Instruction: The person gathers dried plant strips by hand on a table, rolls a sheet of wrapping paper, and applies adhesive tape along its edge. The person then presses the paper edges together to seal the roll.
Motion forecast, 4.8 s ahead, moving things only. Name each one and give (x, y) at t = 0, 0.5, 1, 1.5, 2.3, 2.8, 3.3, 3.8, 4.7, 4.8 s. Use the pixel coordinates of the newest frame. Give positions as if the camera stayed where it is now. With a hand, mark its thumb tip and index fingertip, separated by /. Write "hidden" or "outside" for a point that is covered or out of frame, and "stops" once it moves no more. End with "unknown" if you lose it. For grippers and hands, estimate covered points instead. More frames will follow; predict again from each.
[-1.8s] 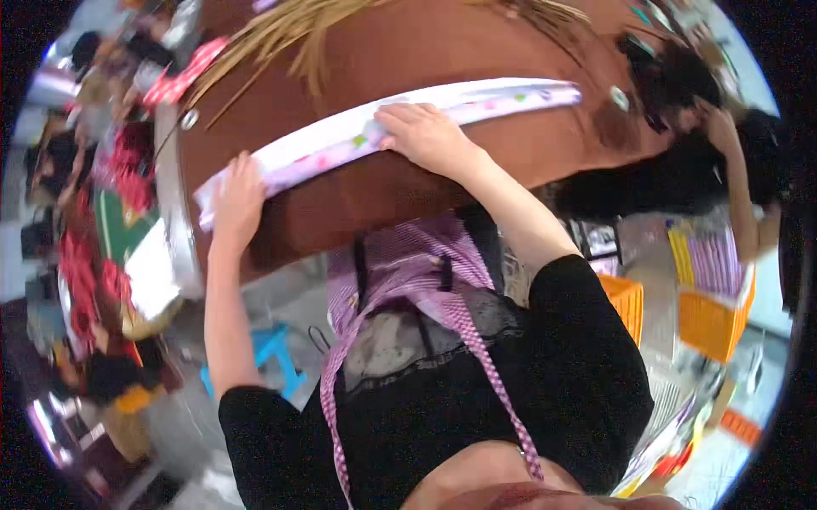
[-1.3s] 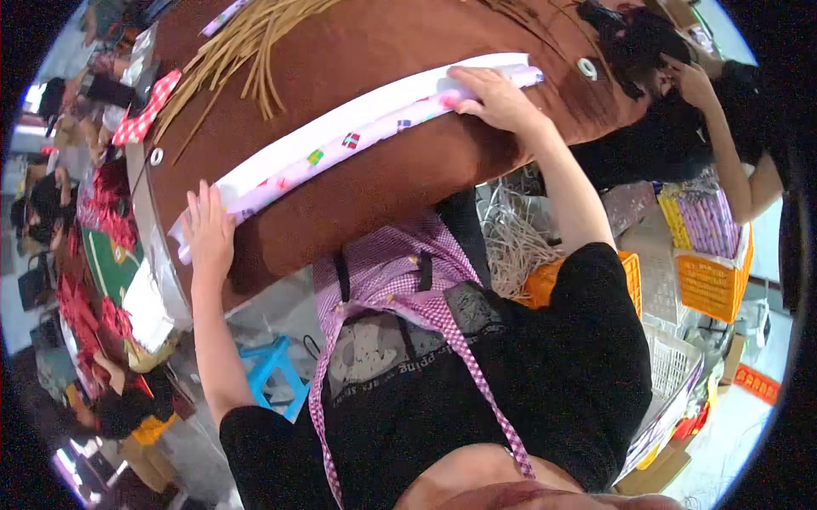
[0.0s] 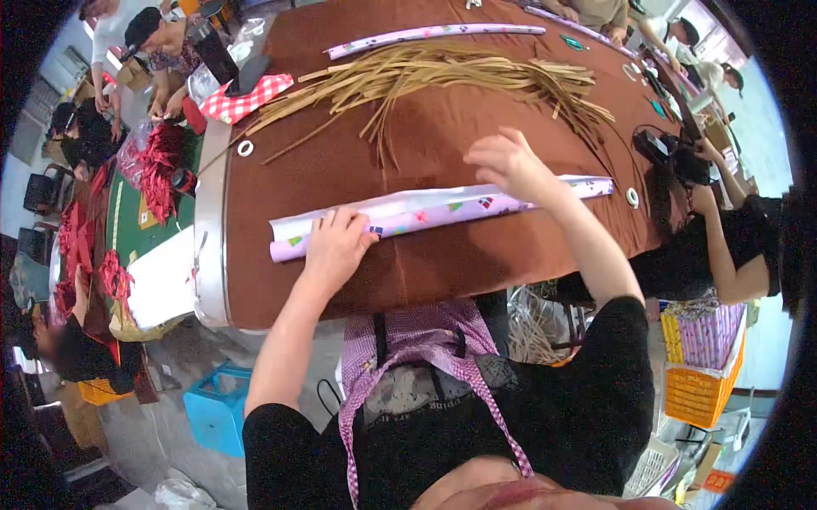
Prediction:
lilac patterned wrapping paper roll: (447, 208) (479, 208) (488, 208) (489, 212) (412, 233) (418, 236) (396, 233) (406, 231) stops
small white tape roll: (632, 198) (632, 198) (632, 196) (518, 187) (375, 206) (312, 244) (310, 251) (311, 250) (337, 246) (337, 244)
left hand: (373, 237)/(363, 222) (369, 239)/(364, 219) (365, 236)/(360, 216) (375, 251)/(369, 236) (314, 272)/(306, 256) (332, 279)/(318, 257) (306, 265)/(299, 252) (301, 265)/(296, 259) (296, 254)/(293, 252) (295, 253)/(292, 251)
right hand: (481, 177)/(468, 157) (532, 113)/(534, 109) (637, 206)/(634, 195) (522, 197)/(511, 186) (393, 210)/(373, 204) (319, 248)/(312, 249) (323, 259)/(323, 252) (328, 262)/(319, 251) (335, 249)/(325, 245) (334, 247)/(324, 243)

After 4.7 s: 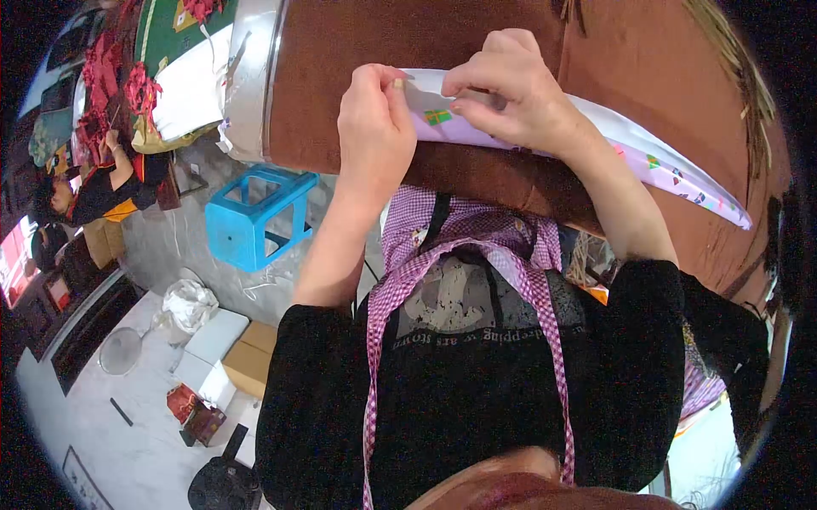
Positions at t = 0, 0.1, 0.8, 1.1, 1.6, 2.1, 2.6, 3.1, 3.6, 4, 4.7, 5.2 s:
small white tape roll: (477, 98) (479, 96) (492, 99) (488, 98) hidden hidden hidden hidden hidden hidden (601, 112) hidden
left hand: (400, 84)/(395, 79) (399, 82)/(394, 77) (394, 81)/(386, 75) (390, 83)/(382, 79) (394, 79)/(384, 74) (395, 76)/(386, 72) (394, 72)/(385, 69) (392, 70)/(384, 70) (352, 63)/(347, 60) (463, 141)/(438, 77) (452, 145)/(428, 87) (448, 154)/(417, 95)
right hand: (471, 101)/(460, 91) (471, 97)/(460, 88) (474, 89)/(457, 81) (473, 90)/(455, 81) (474, 88)/(456, 77) (469, 85)/(459, 79) (464, 85)/(457, 78) (463, 81)/(455, 76) (461, 80)/(454, 73) (462, 82)/(453, 74) (570, 93)/(559, 81) (596, 130)/(587, 117)

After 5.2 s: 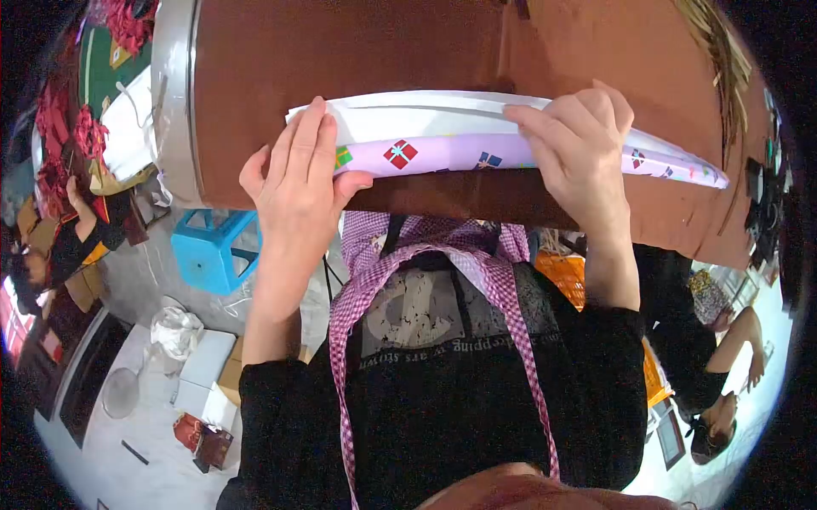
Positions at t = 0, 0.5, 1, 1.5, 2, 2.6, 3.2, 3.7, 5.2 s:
lilac patterned wrapping paper roll: (536, 143) (531, 140) (524, 138) (516, 143) (521, 145) (521, 142) (529, 148) (540, 145) (563, 141)
left hand: (370, 177)/(328, 121) (371, 176)/(326, 121) (372, 177)/(325, 121) (363, 178)/(321, 117) (358, 177)/(342, 115) (357, 173)/(360, 107) (370, 185)/(385, 107) (437, 195)/(460, 107) (472, 175)/(485, 96)
right hand: (532, 126)/(519, 114) (529, 112)/(514, 102) (533, 112)/(509, 98) (530, 109)/(507, 93) (532, 110)/(509, 94) (531, 110)/(511, 95) (530, 109)/(512, 97) (534, 117)/(519, 102) (626, 137)/(619, 121)

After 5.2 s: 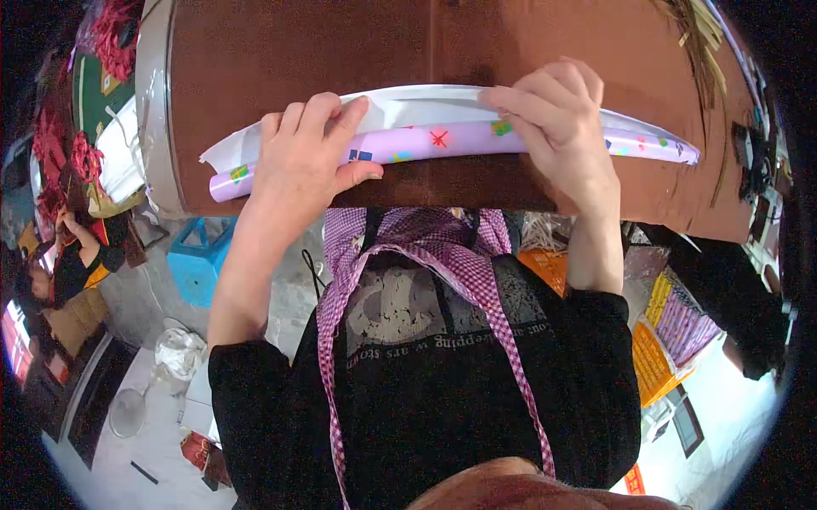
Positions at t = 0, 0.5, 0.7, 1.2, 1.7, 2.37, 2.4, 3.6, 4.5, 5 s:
lilac patterned wrapping paper roll: (440, 130) (448, 132) (448, 131) (446, 133) (447, 135) (461, 141) (460, 141) (490, 186) (489, 188) (487, 193)
left hand: (369, 174)/(363, 106) (368, 176)/(363, 107) (368, 177)/(363, 106) (369, 179)/(362, 108) (394, 177)/(380, 106) (454, 168)/(440, 111) (454, 168)/(441, 112) (460, 163)/(460, 130) (461, 165)/(458, 138) (461, 168)/(460, 140)
right hand: (512, 112)/(496, 98) (533, 116)/(514, 97) (534, 114)/(512, 97) (533, 111)/(509, 95) (530, 109)/(511, 95) (531, 110)/(509, 96) (531, 109)/(509, 95) (479, 263)/(481, 257) (466, 241)/(469, 233) (472, 243)/(474, 236)

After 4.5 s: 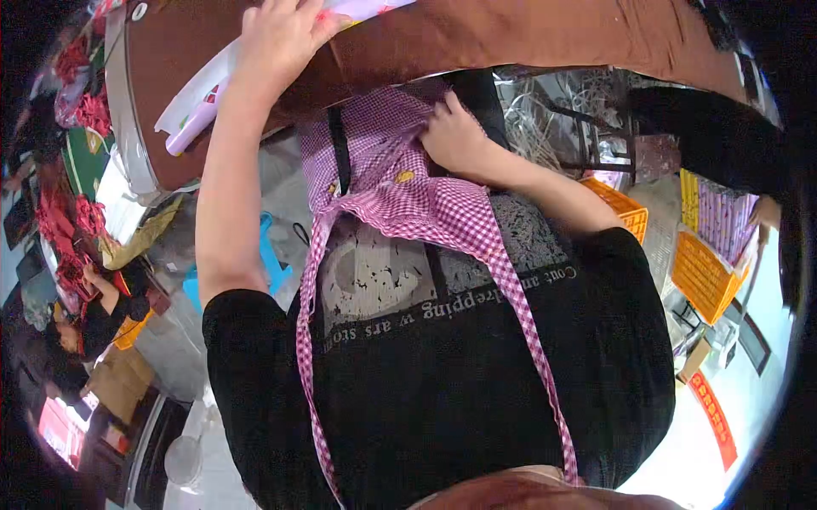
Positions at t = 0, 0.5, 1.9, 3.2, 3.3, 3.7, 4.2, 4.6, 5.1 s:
lilac patterned wrapping paper roll: (351, 10) (352, 13) (353, 1) outside (351, 4) (342, 6) (308, 11) stops
left hand: (337, 20)/(324, 4) (337, 22)/(326, 3) (340, 24)/outside (335, 29)/(312, 16) (341, 33)/(313, 13) (342, 34)/(310, 2) unknown
right hand: (430, 141)/(432, 135) (439, 143)/(440, 138) (500, 177)/(492, 165) unknown

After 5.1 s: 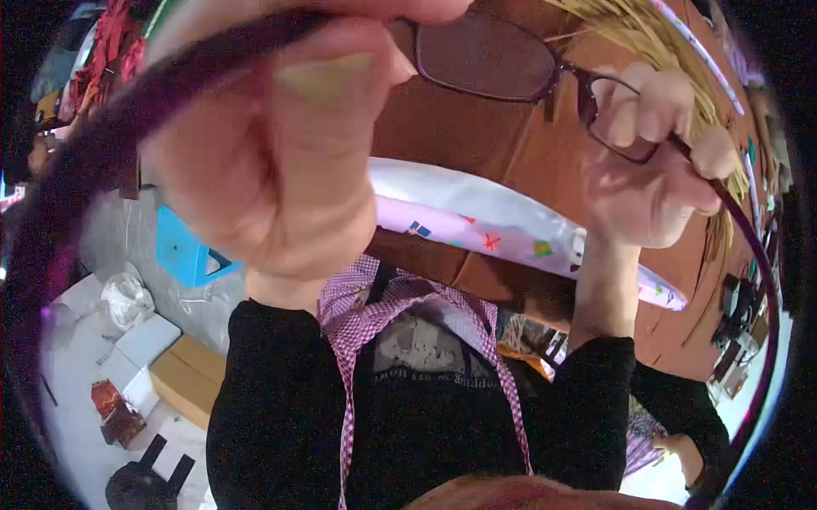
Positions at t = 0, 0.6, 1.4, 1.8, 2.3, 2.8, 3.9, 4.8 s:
small white tape roll: (578, 244) (578, 244) (578, 244) (578, 244) (578, 244) (578, 244) (578, 244) (612, 288)
purple-framed eyeglasses: (567, 74) (593, 119) (631, 161) (647, 181) hidden hidden hidden hidden
left hand: (306, 26)/outside (256, 217)/(367, 37) (249, 356)/(277, 162) (252, 298)/(249, 195) (266, 489)/(225, 441) (478, 314)/(475, 266) (476, 251)/(485, 234) (463, 246)/(470, 223)
right hand: (727, 224)/(692, 172) (745, 253)/(749, 215) (737, 263)/(733, 217) (739, 264)/(727, 219) (731, 322)/(732, 284) (723, 372)/(736, 340) (655, 326)/(672, 292) (585, 260)/(591, 233)

